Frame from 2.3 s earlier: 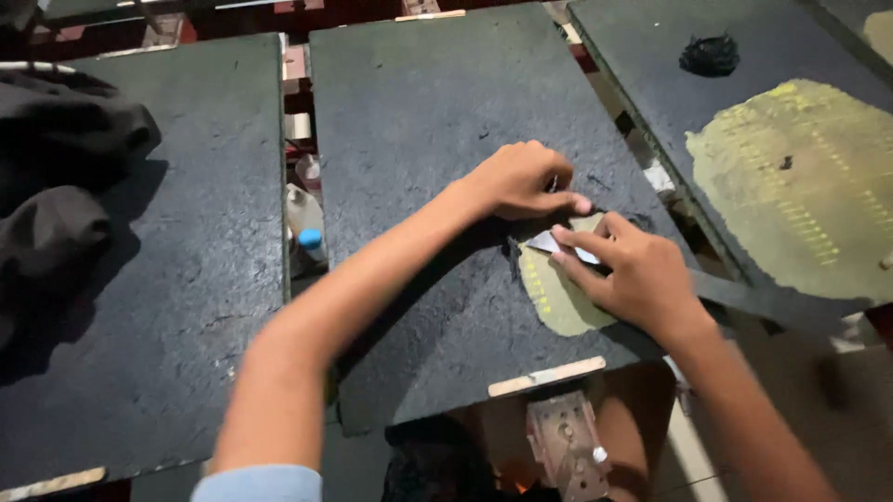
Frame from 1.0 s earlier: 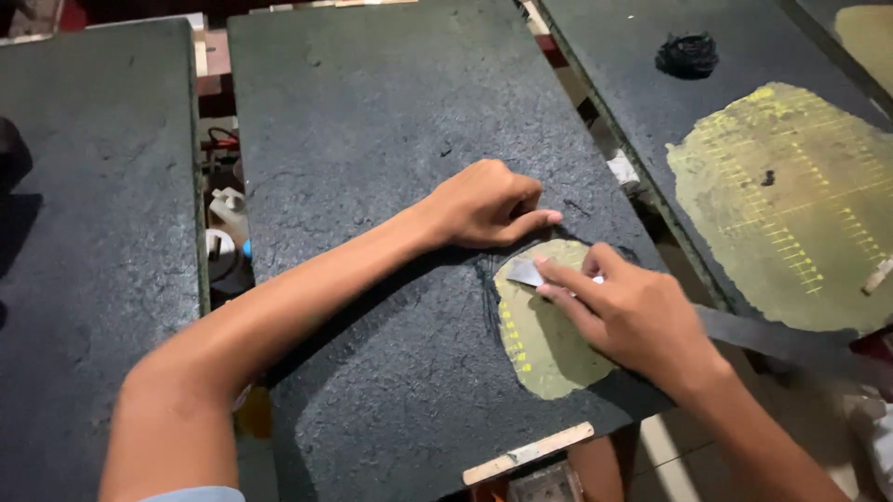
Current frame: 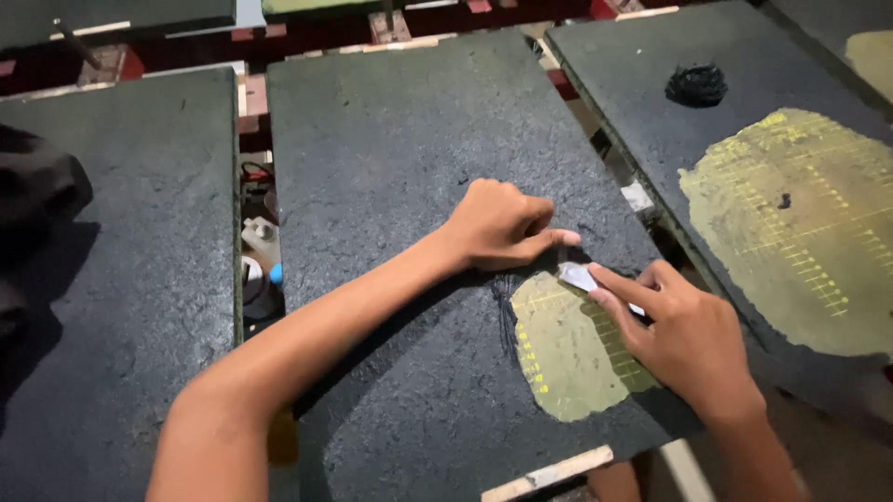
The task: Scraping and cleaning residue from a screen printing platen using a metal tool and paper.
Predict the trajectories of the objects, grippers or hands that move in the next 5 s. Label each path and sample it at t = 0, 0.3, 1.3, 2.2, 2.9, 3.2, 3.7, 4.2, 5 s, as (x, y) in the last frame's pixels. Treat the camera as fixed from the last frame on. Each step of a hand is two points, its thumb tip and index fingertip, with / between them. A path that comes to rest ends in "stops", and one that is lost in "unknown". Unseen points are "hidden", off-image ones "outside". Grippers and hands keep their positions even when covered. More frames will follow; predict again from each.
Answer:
long steel ruler: (726, 342) (734, 345) (730, 354) (720, 331) (729, 342) (733, 345) (719, 359) (732, 388) (757, 383)
left hand: (574, 238)/(523, 233) (572, 231)/(525, 230) (570, 293)/(501, 254) (541, 265)/(513, 268) (537, 261)/(511, 262) (536, 259)/(507, 265) (535, 261)/(511, 266) (532, 259)/(509, 262) (533, 255)/(497, 264)
right hand: (599, 301)/(591, 272) (598, 297)/(595, 270) (610, 296)/(603, 288) (563, 334)/(560, 317) (566, 316)/(553, 286) (565, 305)/(562, 274) (559, 299)/(557, 284) (563, 307)/(559, 296) (612, 316)/(634, 282)

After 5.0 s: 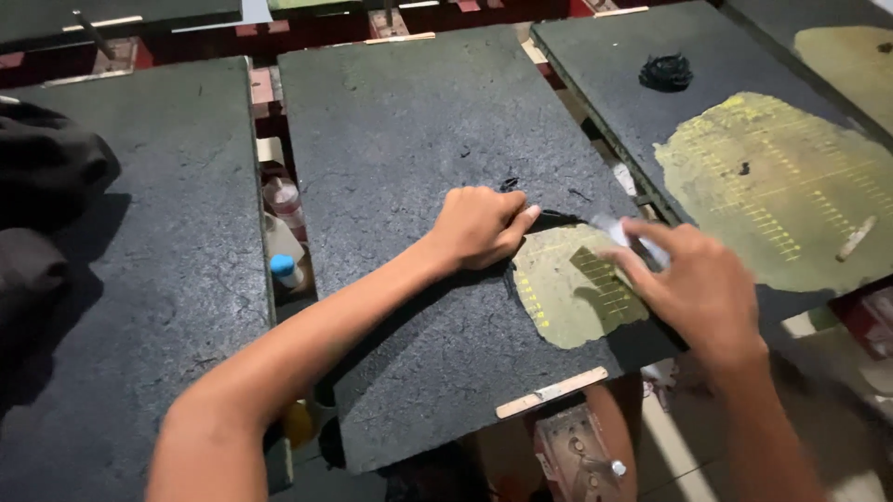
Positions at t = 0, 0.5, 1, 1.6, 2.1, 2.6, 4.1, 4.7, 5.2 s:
long steel ruler: (726, 300) (646, 214) (652, 238) (638, 235) (666, 234) (663, 229) (657, 227) (657, 223) (653, 219)
left hand: (535, 211)/(502, 222) (533, 215)/(508, 218) (531, 211)/(512, 216) (527, 214)/(512, 211) (498, 137)/(491, 162) (557, 307)/(553, 287) (559, 320)/(532, 290) (573, 340)/(563, 291) (565, 341)/(548, 303)
right hand: (605, 255)/(622, 230) (559, 233)/(563, 212) (551, 218)/(567, 206) (568, 205)/(581, 202) (566, 212)/(584, 185) (560, 209)/(585, 188) stops

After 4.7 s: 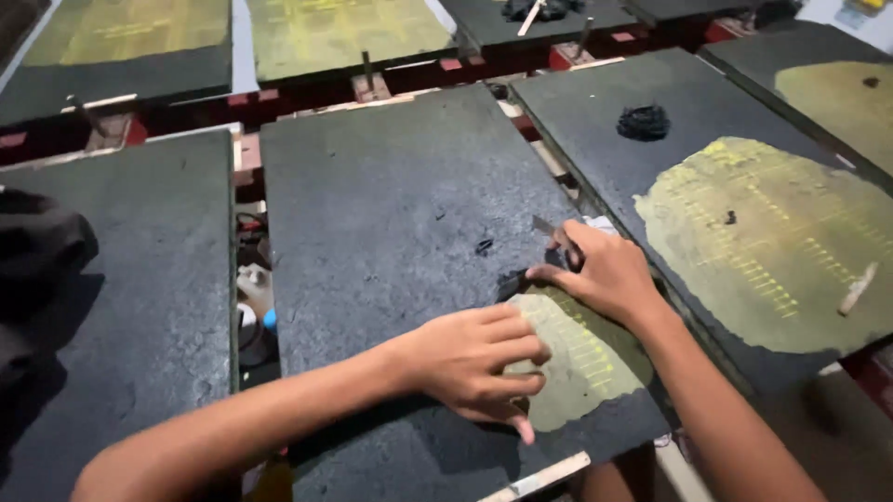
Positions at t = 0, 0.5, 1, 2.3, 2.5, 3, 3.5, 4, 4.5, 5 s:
long steel ruler: (635, 290) (630, 286) (634, 290) (649, 301) (686, 334) (635, 323) (695, 311) (627, 281) (648, 282) (657, 300)
rolled strip of black residue: (512, 283) (512, 285) (512, 286) (506, 306) (516, 306) (505, 310) (501, 305) (486, 321) (492, 311) (495, 311)
left hand: (535, 446)/(527, 384) (538, 432)/(520, 387) (550, 408)/(505, 375) (492, 348)/(446, 356) (486, 345)/(448, 356) (475, 336)/(447, 351) stops
right hand: (528, 275)/(563, 256) (530, 275)/(563, 253) (528, 276)/(564, 255) (539, 287)/(566, 253) (574, 249)/(581, 223) (525, 347)/(521, 345) (515, 365)/(553, 341) (513, 324)/(536, 325) (527, 298)/(550, 305) (538, 298)/(556, 305)

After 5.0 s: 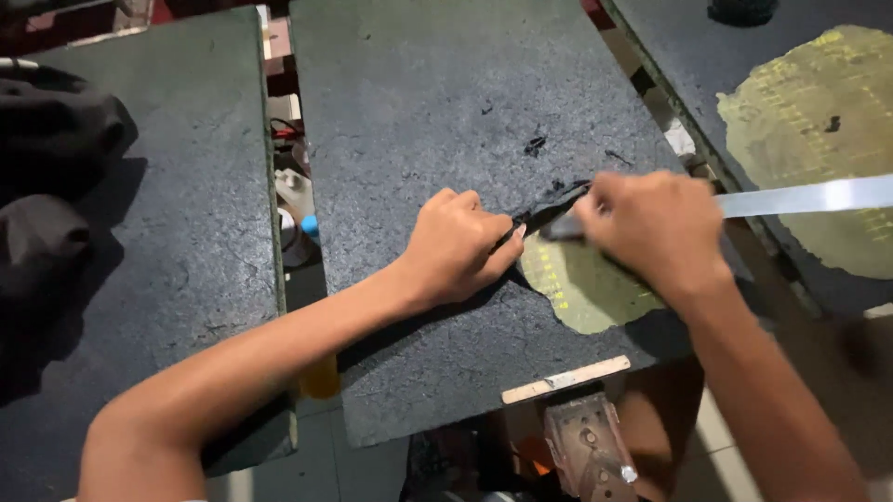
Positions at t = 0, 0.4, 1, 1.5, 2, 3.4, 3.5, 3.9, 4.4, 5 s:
long steel ruler: (733, 205) (729, 202) (729, 200) (729, 184) (708, 190) (719, 221) (726, 221) (715, 207) (736, 200) (721, 210)
rolled strip of black residue: (546, 208) (544, 205) (551, 204) (558, 198) (555, 196) (553, 193) (547, 193) (554, 193) stops
left hand: (519, 231)/(486, 252) (536, 238)/(500, 239) (578, 234)/(512, 187) (537, 203)/(506, 205) (539, 195)/(510, 203) (534, 188)/(510, 201) (535, 191)/(510, 199) (534, 191)/(507, 198) (538, 191)/(504, 206) (539, 189)/(510, 199)
right hand: (592, 200)/(611, 209) (573, 207)/(612, 202) (582, 204)/(611, 202) (574, 217)/(595, 185) (563, 213)/(595, 217) (568, 235)/(576, 175) (571, 216)/(563, 192) (557, 244)/(569, 234) (570, 222)/(581, 204) (559, 236)/(570, 229)

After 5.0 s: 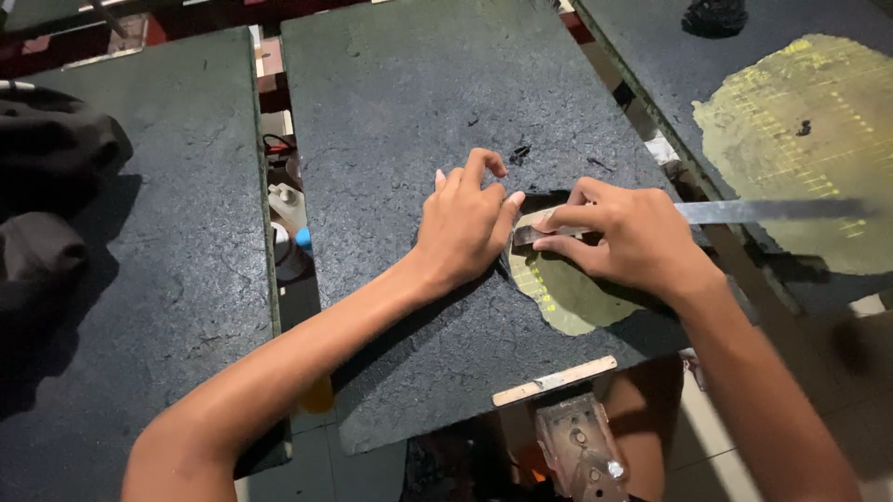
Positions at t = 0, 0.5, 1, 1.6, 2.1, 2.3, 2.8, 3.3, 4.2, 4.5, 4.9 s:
long steel ruler: (694, 213) (700, 217) (748, 223) (756, 223) (733, 248) (722, 248) (746, 204) (722, 219) (734, 243) (734, 253) (746, 255)
rolled strip of black residue: (539, 201) (540, 199) (545, 200) (565, 191) (569, 186) (565, 190) (559, 196) (552, 189) (555, 188) (553, 181) (556, 181)
left hand: (521, 197)/(494, 207) (523, 198)/(496, 206) (526, 199)/(497, 205) (548, 192)/(509, 175) (557, 197)/(538, 184) (565, 193)/(544, 188) (559, 172)/(539, 188) (549, 166)/(536, 186) (549, 168)/(523, 174) (543, 165)/(519, 173) (545, 162)/(519, 171)
right hand: (542, 242)/(553, 235) (544, 239)/(557, 233) (574, 210)/(588, 205) (587, 184)/(589, 184) (591, 185)/(599, 184) (588, 195)/(596, 192) (571, 229)/(583, 218) (543, 234)/(566, 225) (554, 209)/(576, 210) (568, 211)/(591, 212) (583, 211)/(604, 209)

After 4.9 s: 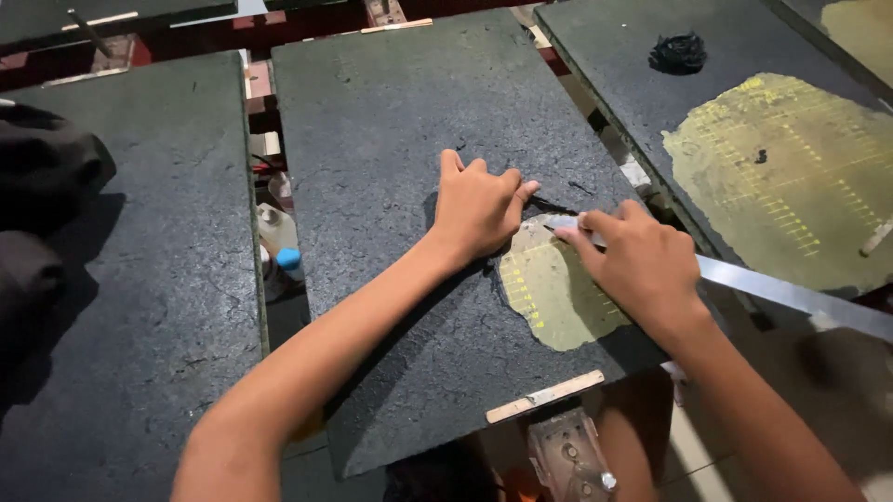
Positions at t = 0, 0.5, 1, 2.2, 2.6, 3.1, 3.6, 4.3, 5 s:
long steel ruler: (719, 272) (705, 279) (708, 287) (729, 280) (745, 279) (738, 279) (688, 335) (680, 352) (673, 380)
rolled strip of black residue: (543, 204) (542, 204) (543, 205) (540, 213) (540, 213) (536, 219) (534, 221) (536, 224) (531, 228)
left hand: (531, 185)/(506, 194) (530, 185)/(508, 192) (532, 187)/(510, 195) (510, 171)/(514, 155) (527, 298)/(546, 273) (499, 270)/(503, 278) (498, 253)/(493, 261) (513, 268)/(492, 263) (511, 267)/(477, 269)
right hand: (568, 232)/(587, 230) (553, 233)/(573, 229) (539, 248)/(560, 243) (582, 231)/(603, 232) (587, 231)/(607, 219) (590, 231)/(607, 226) (530, 276)/(539, 263) (534, 281)/(532, 256) (522, 302)/(524, 283)

